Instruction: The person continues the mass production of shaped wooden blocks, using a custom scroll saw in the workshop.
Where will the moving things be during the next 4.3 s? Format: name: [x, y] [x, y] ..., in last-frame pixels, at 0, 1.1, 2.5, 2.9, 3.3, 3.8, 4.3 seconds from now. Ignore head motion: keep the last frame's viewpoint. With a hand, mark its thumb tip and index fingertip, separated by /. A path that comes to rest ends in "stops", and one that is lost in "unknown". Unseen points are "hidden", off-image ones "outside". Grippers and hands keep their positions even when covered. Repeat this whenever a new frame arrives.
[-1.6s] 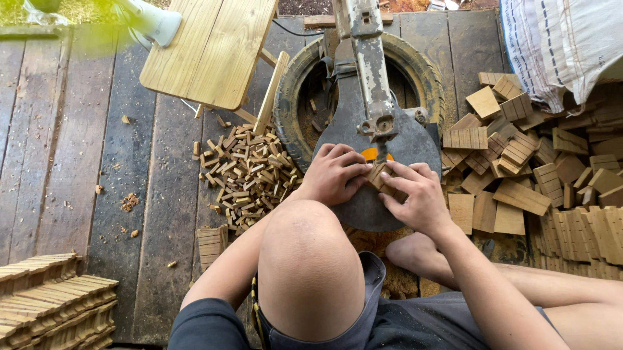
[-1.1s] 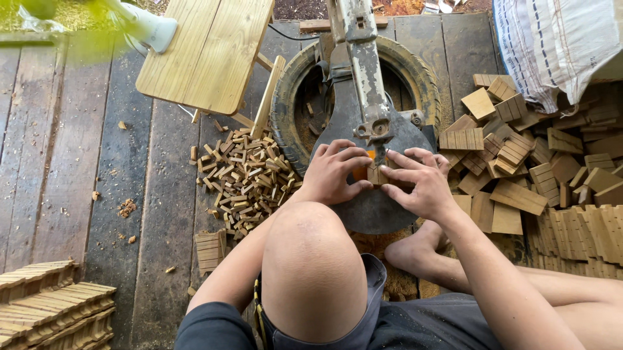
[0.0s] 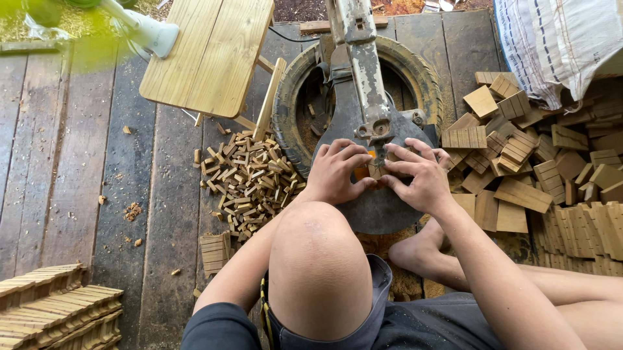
grooved wooden block: [377, 167] [374, 161] [375, 156] [399, 142] [505, 158] [216, 161] [213, 247]
left hand: [370, 183]/[370, 160] [365, 174]/[357, 168] [366, 169]/[366, 153] [359, 182]/[355, 181] [320, 159]/[325, 154] [208, 168]/[210, 145] [230, 247]/[188, 239]
right hand: [382, 178]/[384, 163] [382, 163]/[384, 147] [383, 153]/[384, 137] [396, 145]/[396, 116] [505, 163]/[513, 125] [475, 140]/[495, 93] [450, 210]/[480, 196]

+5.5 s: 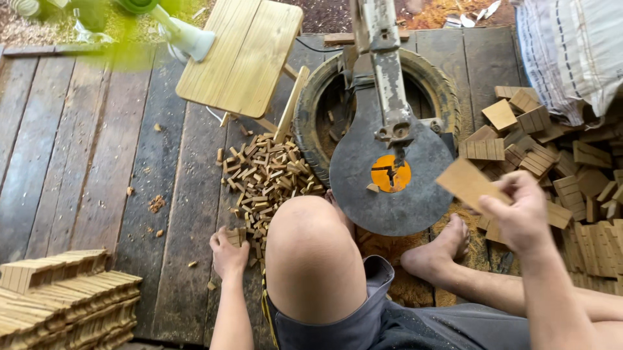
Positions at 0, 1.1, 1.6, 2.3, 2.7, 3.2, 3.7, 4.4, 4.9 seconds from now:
grooved wooden block: [471, 187] [399, 197] [396, 197] [394, 195] [395, 193] [396, 192] [398, 190] [400, 183] [401, 181]
left hand: [244, 243]/[225, 229] [373, 198]/[379, 176] [380, 195]/[385, 183] [377, 193]/[383, 181] [378, 193]/[383, 181] [380, 192]/[383, 181] [380, 192]/[384, 180] [392, 199]/[390, 167] [396, 195]/[389, 167]
right hand: [481, 198]/[497, 188] [393, 209]/[401, 186] [391, 208]/[398, 190] [384, 205]/[394, 187] [386, 204]/[395, 185] [387, 204]/[395, 185] [394, 204]/[396, 184] [406, 198]/[401, 175] [402, 194]/[403, 172]

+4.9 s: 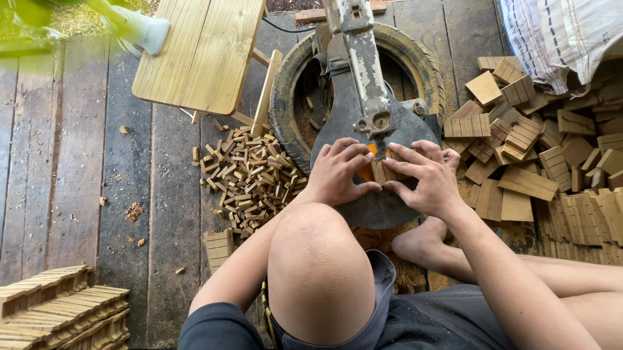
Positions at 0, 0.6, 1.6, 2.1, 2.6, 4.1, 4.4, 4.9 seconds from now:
grooved wooden block: [385, 171] [383, 169] [382, 164] [381, 161] [380, 158] [370, 153] [370, 152] [397, 130]
left hand: [379, 187]/[371, 158] [379, 184]/[371, 155] [375, 178]/[369, 150] [375, 176]/[368, 148] [375, 174]/[366, 146] [368, 165]/[365, 142] [367, 164]/[364, 142] [341, 154]/[338, 156]
right hand: [386, 185]/[385, 161] [386, 182]/[385, 159] [385, 177]/[385, 155] [384, 174]/[388, 154] [386, 172]/[386, 151] [386, 151]/[383, 141] [388, 149]/[383, 143] [394, 140]/[394, 118]

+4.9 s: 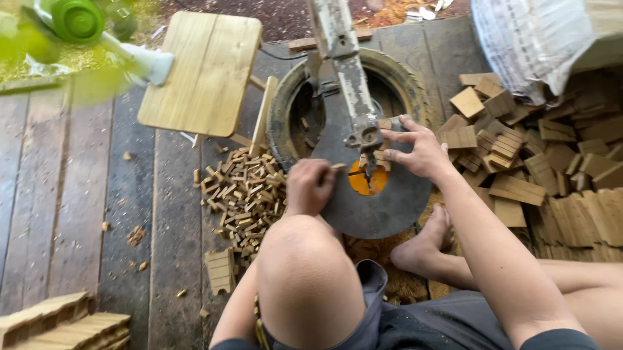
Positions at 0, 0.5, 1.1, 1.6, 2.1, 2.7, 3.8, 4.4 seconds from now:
grooved wooden block: [386, 144] [386, 199] [378, 199] [377, 197] [377, 193] [377, 191] [374, 180] [372, 175]
left hand: [335, 168]/[332, 170] [356, 187]/[340, 171] [363, 198]/[363, 184] [363, 196]/[361, 183] [364, 195]/[361, 181] [363, 193]/[361, 179] [370, 191]/[362, 169] [369, 187]/[362, 167]
right hand: [384, 153]/[382, 134] [377, 222]/[384, 197] [372, 216]/[375, 195] [371, 211]/[375, 193] [372, 209]/[374, 191] [373, 207]/[374, 189] [379, 189]/[379, 173] [378, 185]/[379, 171]

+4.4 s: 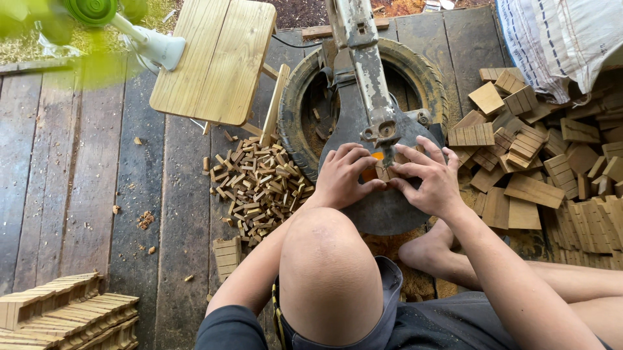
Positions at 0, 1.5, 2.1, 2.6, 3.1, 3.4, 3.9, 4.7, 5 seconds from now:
grooved wooden block: [386, 171] [377, 164] [376, 162] [410, 129] [456, 109] [353, 125] [211, 246] [220, 261] [227, 258]
grooved wooden block: [534, 191] [534, 191] [534, 191] [534, 191] [534, 191] [536, 189] [539, 188] [515, 147] [479, 157]
left hand: [382, 184]/[375, 163] [373, 175]/[373, 157] [372, 173]/[372, 153] [341, 195]/[341, 194] [396, 163]/[395, 102] [336, 146]/[329, 114] [209, 258]/[196, 256] [212, 266]/[204, 259] [218, 269]/[213, 263]
right hand: [390, 182]/[393, 167] [390, 161]/[390, 150] [392, 159]/[391, 153] [406, 140]/[416, 107] [477, 118]/[497, 80] [505, 123]/[520, 76] [521, 205]/[562, 187] [516, 152]/[531, 154] [475, 171]/[491, 162]

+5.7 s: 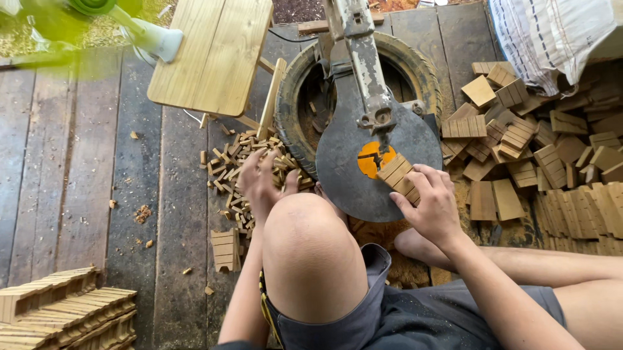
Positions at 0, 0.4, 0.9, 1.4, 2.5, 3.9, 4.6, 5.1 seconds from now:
grooved wooden block: [401, 179] [388, 183] [383, 183] [382, 182] [383, 179] [389, 166] stops
left hand: [298, 167]/[276, 150] [372, 190]/[374, 160] [370, 190]/[375, 166] [369, 188]/[373, 166] [368, 186]/[372, 164] [378, 182]/[373, 155] stops
right hand: [392, 195]/[406, 178] [383, 199]/[390, 176] [376, 197]/[386, 175] [375, 194]/[383, 174] [374, 191]/[382, 171] [389, 179]/[389, 157] [387, 176]/[388, 155] [386, 174]/[387, 152]

